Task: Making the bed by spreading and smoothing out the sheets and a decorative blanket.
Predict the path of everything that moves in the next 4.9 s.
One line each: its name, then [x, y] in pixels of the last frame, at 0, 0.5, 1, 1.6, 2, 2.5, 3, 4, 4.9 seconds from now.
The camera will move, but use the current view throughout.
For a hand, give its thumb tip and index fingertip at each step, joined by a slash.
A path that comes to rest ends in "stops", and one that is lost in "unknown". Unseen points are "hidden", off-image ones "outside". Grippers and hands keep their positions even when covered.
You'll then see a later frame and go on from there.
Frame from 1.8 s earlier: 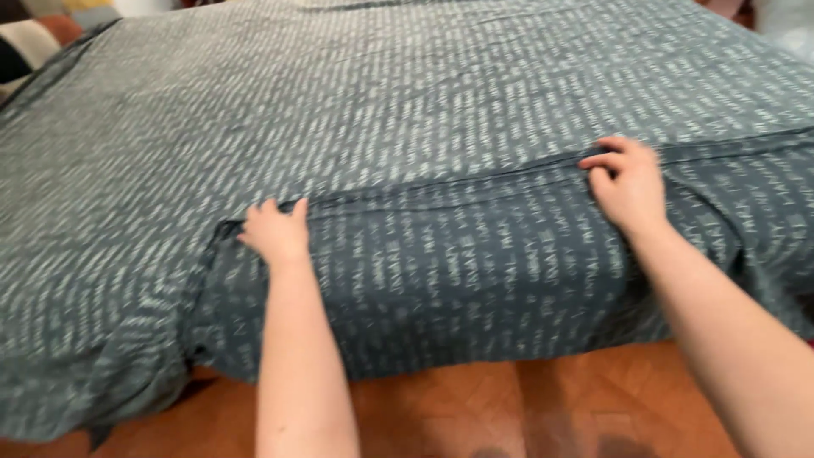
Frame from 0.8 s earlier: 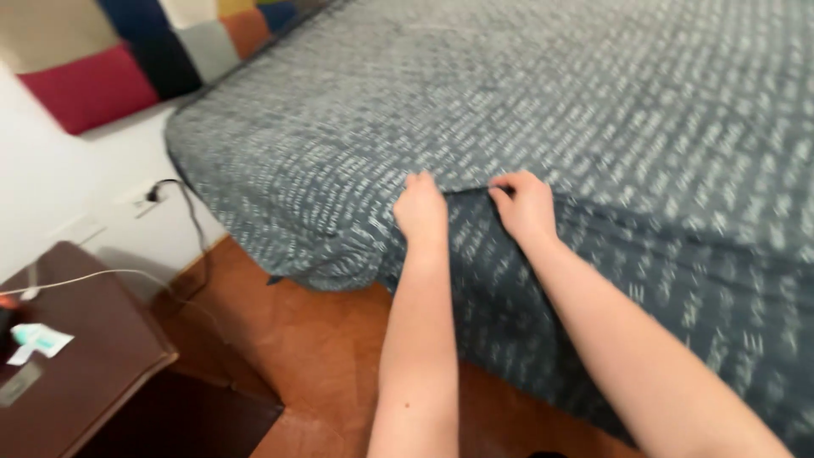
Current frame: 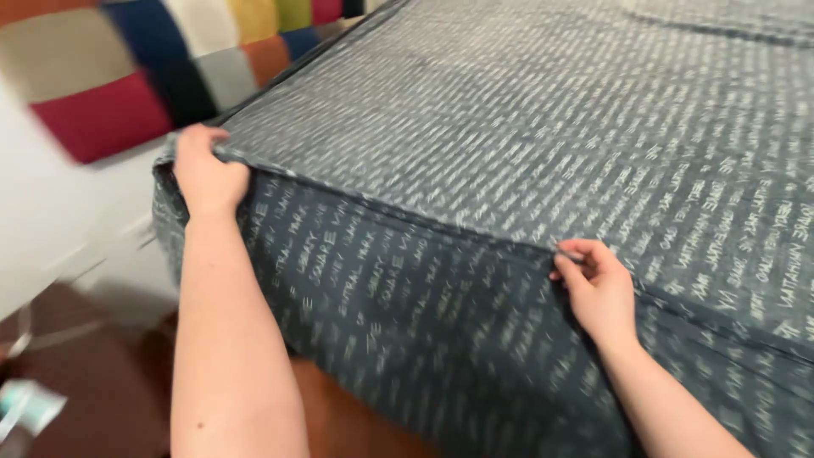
gray-blue bed sheet with white lettering: [521, 191] [465, 186] [388, 176] [323, 115] [313, 129] [314, 123] [403, 162] [773, 351] [773, 351]
left hand: [228, 147]/[217, 132] [340, 196]/[293, 171] [312, 208]/[275, 187] [114, 186]/[99, 180] [180, 142]/[178, 136] [167, 172]/[173, 187] [135, 235]/[138, 247] [810, 353]/outside unknown
right hand: [559, 260]/[560, 250] [474, 270]/[479, 239] [303, 219]/[297, 192] [314, 186]/[317, 185] [321, 206]/[323, 200] [226, 169]/[225, 155] [247, 176]/[259, 166] outside unknown

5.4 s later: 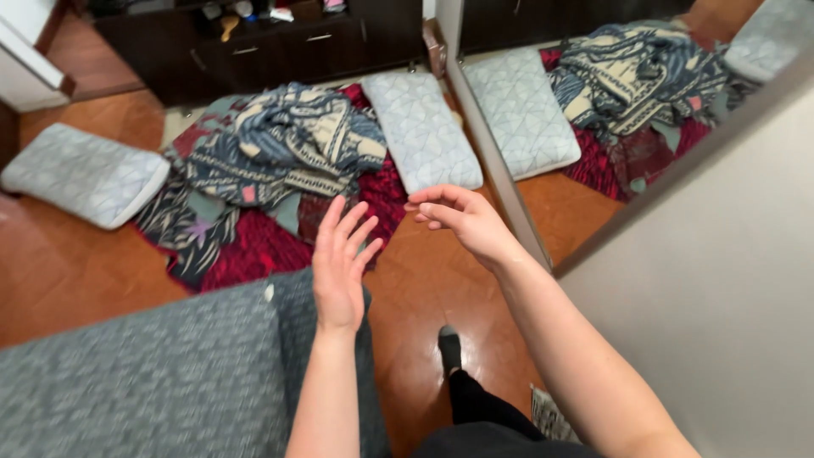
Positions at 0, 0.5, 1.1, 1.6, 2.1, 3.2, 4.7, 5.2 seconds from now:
blue and cream patterned blanket: [280, 142] [280, 142] [280, 142] [280, 142] [280, 142] [280, 165] outside outside
left hand: [322, 239]/[340, 200] [309, 108]/[344, 106] [217, 68]/[249, 67] [170, 71]/[175, 73] [153, 76]/[147, 83] [249, 160]/[211, 160] outside outside
right hand: [427, 208]/[415, 200] [380, 107]/[370, 104] [303, 60]/[295, 60] [260, 58]/[253, 58] [244, 58]/[242, 61] [284, 141]/[286, 123] outside outside

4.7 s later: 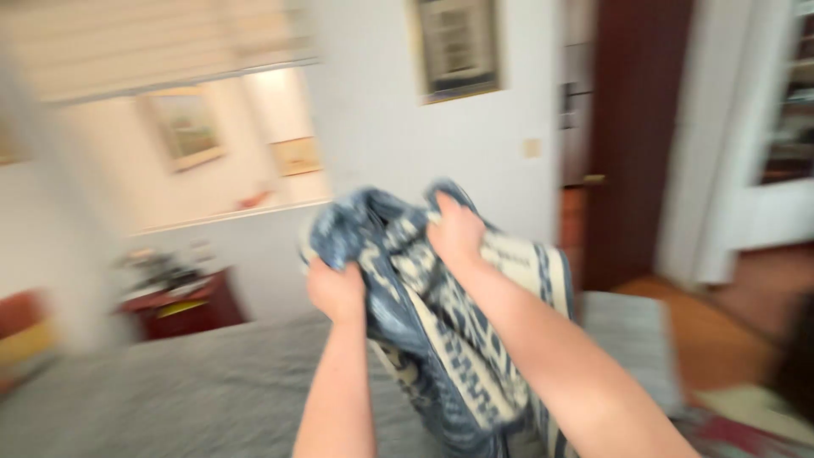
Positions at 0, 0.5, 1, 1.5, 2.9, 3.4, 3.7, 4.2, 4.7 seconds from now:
blue and cream patterned blanket: [439, 324] [277, 434] [270, 454] [270, 454] [270, 454] [270, 454] [270, 454] [257, 431] [277, 427]
left hand: [351, 264]/[328, 264] [121, 431]/[29, 442] outside outside/[156, 453] [441, 349]/[403, 335] [384, 371]/[352, 372] [361, 395]/[331, 408] [342, 415]/[325, 451] [333, 365]/[333, 376]
right hand: [436, 225]/[438, 195] [138, 393]/[117, 315] outside/[31, 448] outside/[180, 427] [445, 343]/[424, 332] [403, 348]/[388, 340] [381, 361]/[364, 357] [359, 369]/[343, 351] [348, 362]/[341, 352]

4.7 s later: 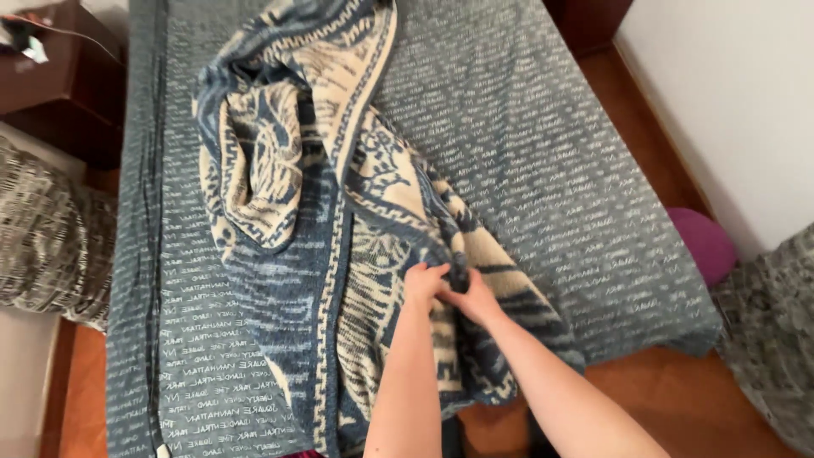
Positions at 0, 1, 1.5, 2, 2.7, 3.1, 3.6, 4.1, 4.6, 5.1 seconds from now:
blue and cream patterned blanket: [350, 235] [390, 201] [359, 186] stops
left hand: [446, 263]/[440, 265] [469, 242]/[429, 233] [267, 335]/[246, 329] outside unknown
right hand: [439, 293]/[463, 269] [497, 204]/[500, 187] [284, 266]/[263, 279] outside unknown

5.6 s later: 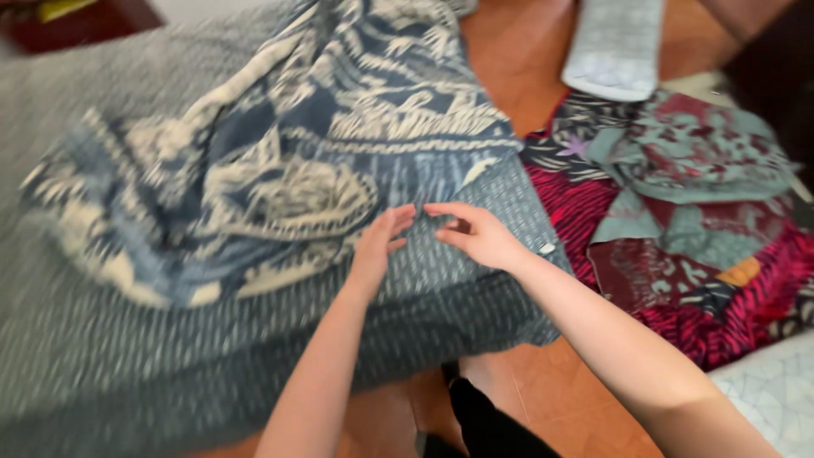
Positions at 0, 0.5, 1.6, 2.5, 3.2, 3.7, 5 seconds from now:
blue and cream patterned blanket: [293, 159] [349, 136] [348, 157] [364, 157] [390, 170] [389, 197] [436, 210]
left hand: [387, 214]/[410, 210] [471, 181]/[466, 178] [419, 224]/[411, 221] [487, 310]/[493, 275] [480, 290]/[485, 278] [447, 358]/[455, 348] [571, 300]/[571, 271]
right hand: [440, 238]/[427, 210] [508, 186]/[506, 169] [508, 223]/[518, 224] [554, 250]/[565, 240] [621, 235]/[625, 221] [641, 333]/[636, 320] [648, 290]/[677, 288]

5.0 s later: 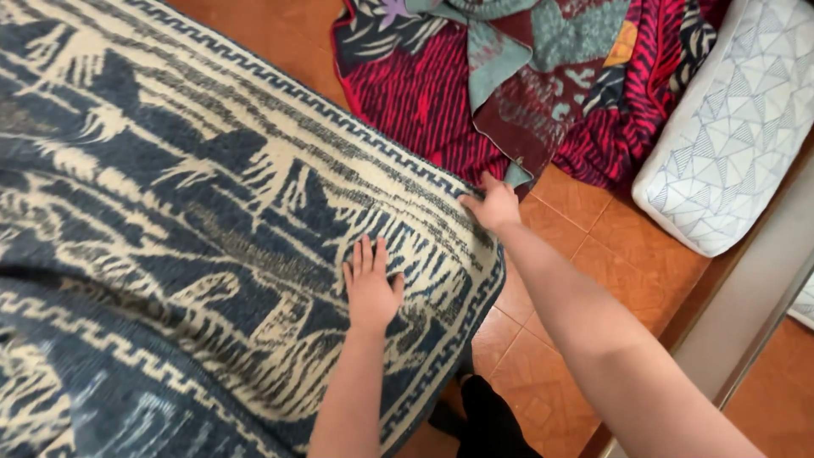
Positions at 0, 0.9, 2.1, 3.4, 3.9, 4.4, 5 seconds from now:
blue and cream patterned blanket: [216, 248] [229, 244] outside stops
left hand: [398, 271]/[379, 237] [422, 249]/[396, 214] unknown
right hand: [464, 193]/[488, 167] [440, 206]/[463, 181] unknown

